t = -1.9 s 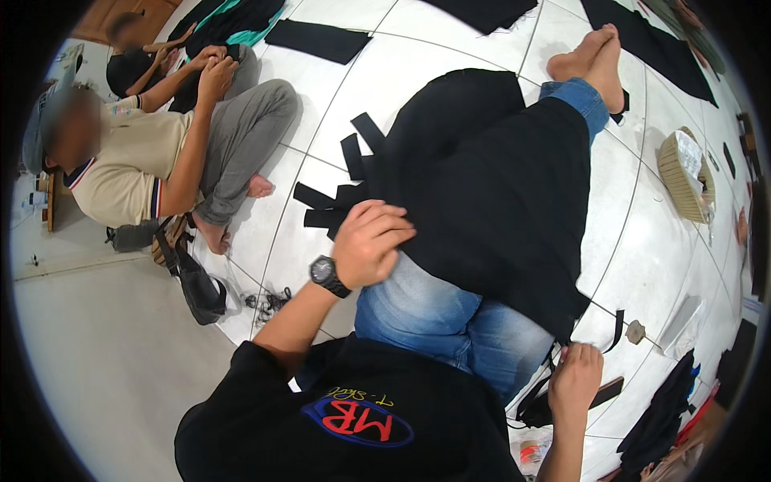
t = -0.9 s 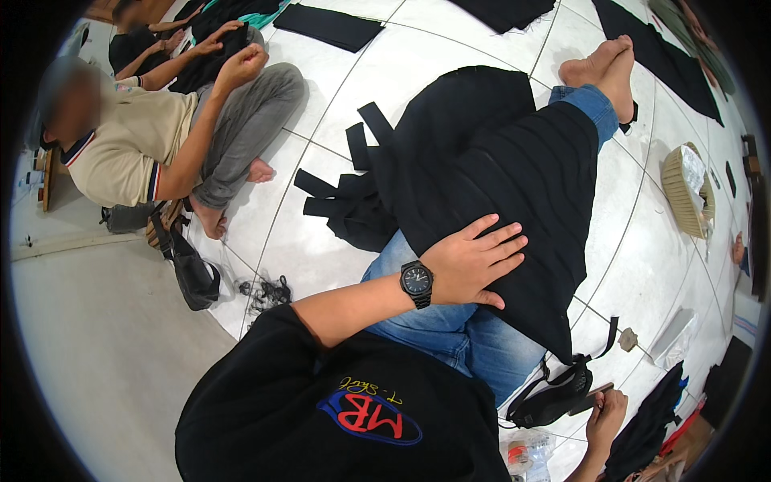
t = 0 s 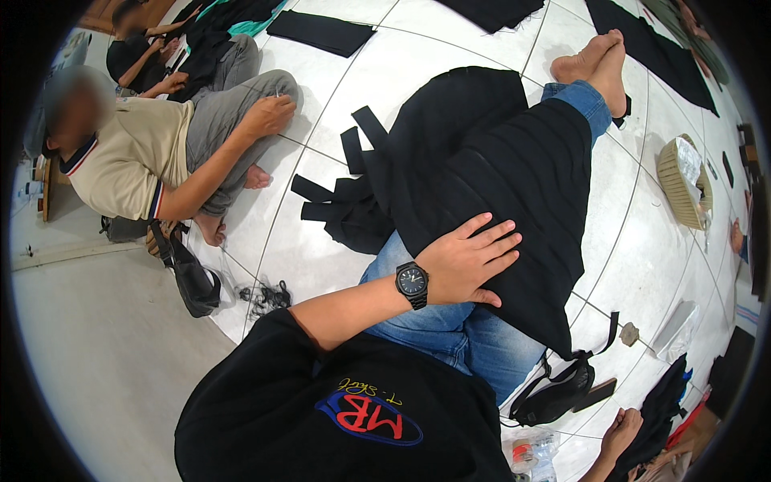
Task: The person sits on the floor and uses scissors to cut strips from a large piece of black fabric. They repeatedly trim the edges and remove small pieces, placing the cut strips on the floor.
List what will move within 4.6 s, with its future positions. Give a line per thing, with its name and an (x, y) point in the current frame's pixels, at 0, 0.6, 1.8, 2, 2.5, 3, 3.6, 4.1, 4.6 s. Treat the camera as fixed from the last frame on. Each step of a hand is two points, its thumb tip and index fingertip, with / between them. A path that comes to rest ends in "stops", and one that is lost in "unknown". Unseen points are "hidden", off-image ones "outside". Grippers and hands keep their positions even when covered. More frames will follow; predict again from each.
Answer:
red thread snips: hidden hidden hidden hidden hidden (599, 361) (517, 343) (601, 325) (590, 331)
black thread bundle: hidden hidden hidden hidden hidden (633, 335) (315, 238) (256, 289) hidden
left hand: (499, 303)/(517, 254) (394, 208)/(396, 225) (383, 201)/(391, 204) (384, 202)/(394, 205) (389, 200)/(397, 201) (453, 261)/(458, 235) (311, 245)/(308, 244) (257, 288)/(255, 281) (338, 264)/(345, 250)
right hand: (624, 410)/(625, 420) (632, 382)/(628, 362) (588, 383)/(588, 394) (595, 389)/(595, 399) (615, 434)/(611, 441) (645, 346)/(642, 313) (526, 308)/(490, 310) (626, 295)/(605, 288) (605, 302)/(596, 298)

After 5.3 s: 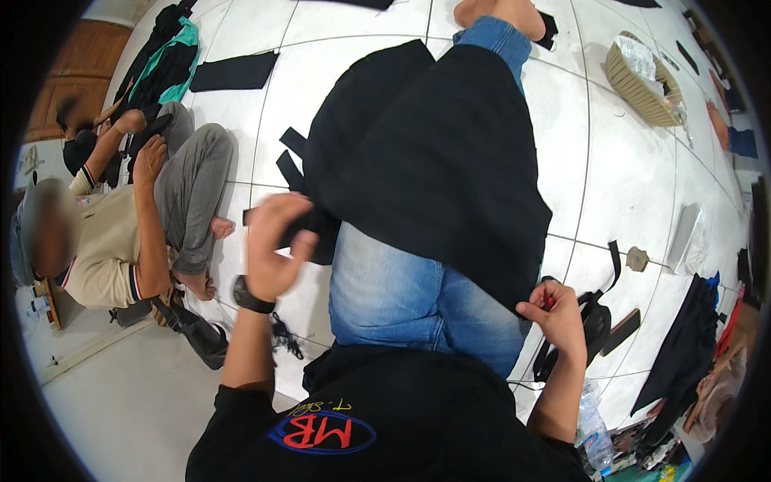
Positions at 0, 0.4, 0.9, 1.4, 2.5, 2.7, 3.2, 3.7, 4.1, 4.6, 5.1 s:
large black fabric piece: (448, 169) (439, 152) (447, 150) (464, 155) (476, 158) (471, 157) (472, 167) (465, 160) (459, 160) (456, 156) (443, 162)
red thread snips: (545, 300) (563, 287) (548, 297) (551, 282) (546, 283) (566, 306) (592, 319) (617, 303) (606, 324) (603, 331) (600, 338)
left hand: (310, 234)/(307, 210) (548, 261)/(556, 250) (540, 276)/(536, 271) (548, 250)/(543, 247) (533, 292)/(565, 236) (529, 290)/(560, 237) (520, 286)/(540, 251) (517, 274)/(533, 250) (510, 271)/(527, 246) (508, 263)/(528, 235) (522, 270)/(532, 243)
right hand: (517, 307)/(534, 309) (528, 291)/(554, 274) (527, 289)/(530, 298) (531, 276)/(533, 268) (549, 288)/(551, 280) (568, 314)/(571, 308) (626, 292)/(602, 313) (616, 301)/(621, 301) (610, 321)/(606, 319) (559, 290)/(570, 286) (608, 315)/(596, 341)

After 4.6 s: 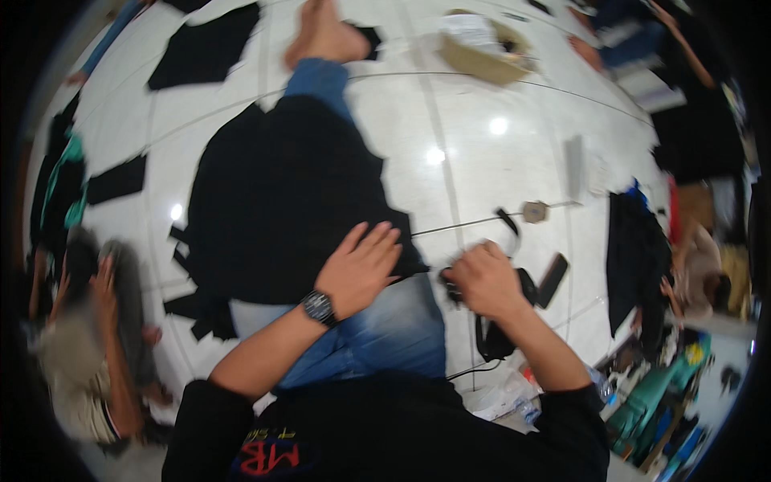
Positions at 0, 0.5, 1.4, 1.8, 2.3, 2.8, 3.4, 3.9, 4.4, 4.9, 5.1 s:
large black fabric piece: (301, 205) (299, 214) (293, 215) (299, 211) (294, 212) (293, 212) (293, 217) (293, 215) (294, 218) (293, 217) (282, 219)
red thread snips: (520, 294) (517, 303) hidden hidden (542, 312) hidden hidden hidden hidden hidden (524, 293)
black thread bundle: hidden hidden (480, 235) hidden hidden hidden hidden hidden hidden hidden (528, 242)
left hand: (390, 277)/(396, 246) (405, 279)/(404, 251) (392, 281)/(388, 243) (385, 269)/(391, 246) (386, 273)/(388, 247) (373, 270)/(375, 242) (356, 264)/(365, 241) (359, 265)/(362, 243) (349, 268)/(353, 243) (348, 268)/(354, 245) (360, 280)/(368, 254)
right hand: (451, 280)/(460, 272) (514, 279)/(515, 307) (453, 254)/(463, 243) (528, 279)/(544, 284) (549, 261)/(532, 264) (502, 278)/(517, 287) (489, 278)/(502, 280) (526, 277)/(525, 290) (495, 277)/(509, 279) (549, 273)/(559, 281) (561, 255)/(528, 237)

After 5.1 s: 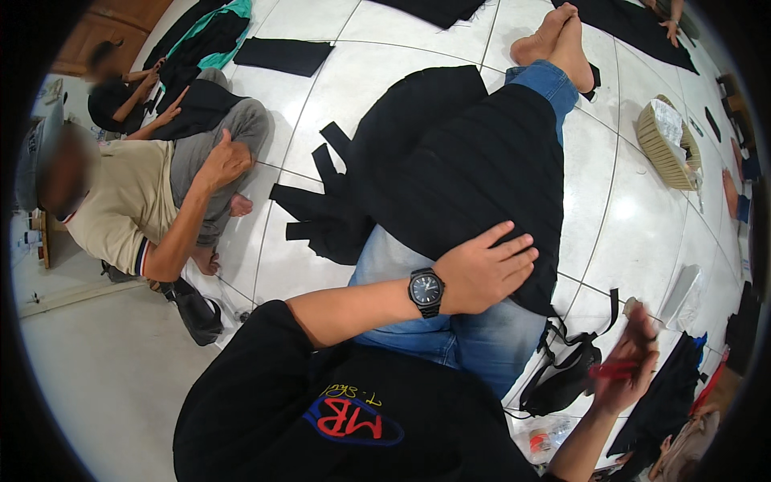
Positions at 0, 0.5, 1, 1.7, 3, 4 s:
left hand: (510, 282)/(528, 264) (485, 263)/(507, 244) (490, 269)/(510, 248) (488, 267)/(503, 237) (482, 269)/(501, 245) (479, 269)/(499, 246)
right hand: (655, 355)/(644, 327) (600, 354)/(606, 365) (621, 355)/(614, 373) (607, 350)/(613, 362) (605, 358)/(611, 368) (630, 377)/(633, 387)

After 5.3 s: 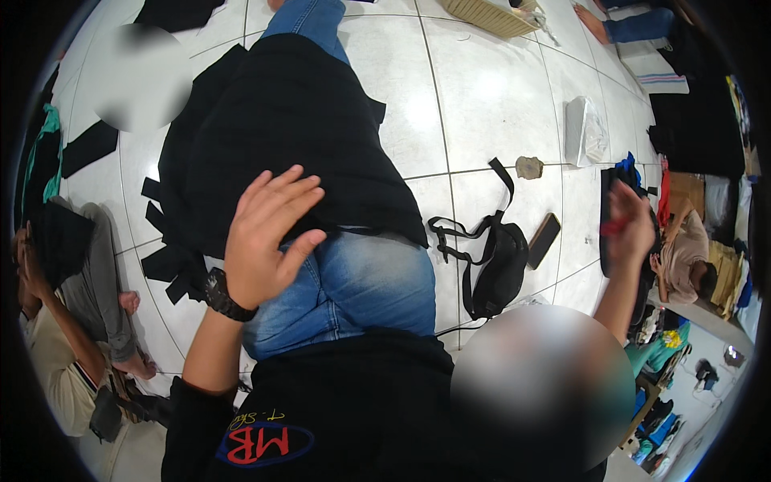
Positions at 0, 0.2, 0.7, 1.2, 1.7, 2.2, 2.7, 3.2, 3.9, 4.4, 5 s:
large black fabric piece: (307, 151) (307, 151) (307, 151) (307, 151) (307, 151) (289, 145) (288, 129) (287, 156) (288, 158) (284, 157) (284, 149)
red thread snips: (613, 227) (404, 290) (314, 286) (415, 200) (483, 178) (439, 212) (469, 130) (425, 232) (424, 225) (434, 212) (431, 233)
black thread bundle: hidden (378, 194) (187, 315) (220, 399) hidden hidden hidden hidden hidden hidden hidden
long black fabric strip: hidden hidden hidden hidden (381, 223) (253, 295) hidden hidden hidden hidden hidden
left hand: (327, 241)/(319, 194) (350, 239)/(340, 187) (190, 330)/(185, 329) (220, 406)/(217, 407) (217, 322)/(208, 314) (192, 301)/(193, 298) (238, 218)/(243, 181) (312, 229)/(319, 203) (401, 196)/(396, 197) (405, 195)/(397, 194) (408, 241)/(409, 187)
right hand: (644, 204)/(624, 192) (472, 197)/(403, 155) (300, 225)/(274, 247) (403, 152)/(375, 158) (464, 155)/(461, 141) (415, 212)/(423, 217) (439, 120)/(441, 129) (402, 234)/(406, 232) (396, 225)/(401, 227) (414, 209)/(412, 209) (444, 234)/(444, 224)

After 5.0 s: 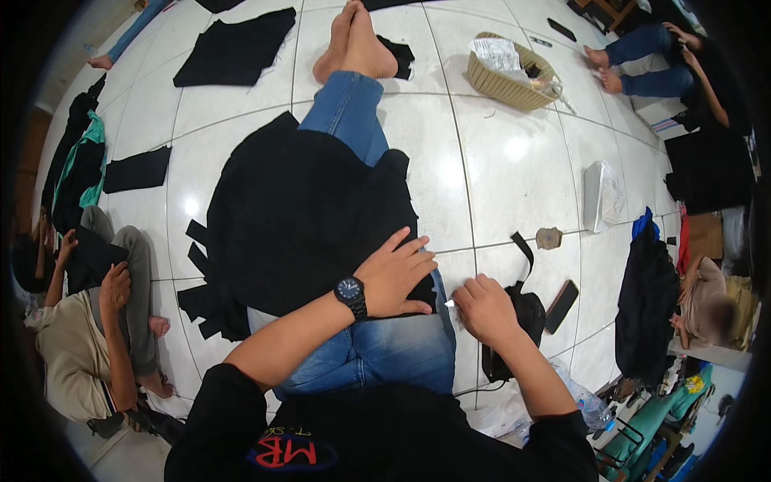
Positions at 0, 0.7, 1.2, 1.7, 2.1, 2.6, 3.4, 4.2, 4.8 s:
large black fabric piece: (328, 223) (323, 219) (324, 215) (326, 216) (326, 213) (327, 213) (306, 235) (310, 231) (297, 238)
red thread snips: (453, 302) (435, 288) (494, 315) (522, 290) hidden hidden hidden hidden hidden
black thread bundle: hidden hidden hidden hidden hidden (478, 237) hidden hidden (535, 264)
left hand: (432, 310)/(435, 262) (406, 289)/(413, 258) (404, 293)/(409, 258) (396, 291)/(404, 258) (380, 287)/(388, 253) (374, 290)/(376, 254) (383, 289)/(393, 261) (375, 284)/(386, 259) (407, 311)/(415, 278)
right hand: (465, 303)/(465, 295) (438, 291)/(447, 282) (491, 279)/(477, 299) (512, 287)/(513, 295) (473, 280)/(484, 274) (460, 267)/(460, 258) (489, 291)/(500, 291) (503, 306)/(515, 309) (514, 291)/(516, 267)

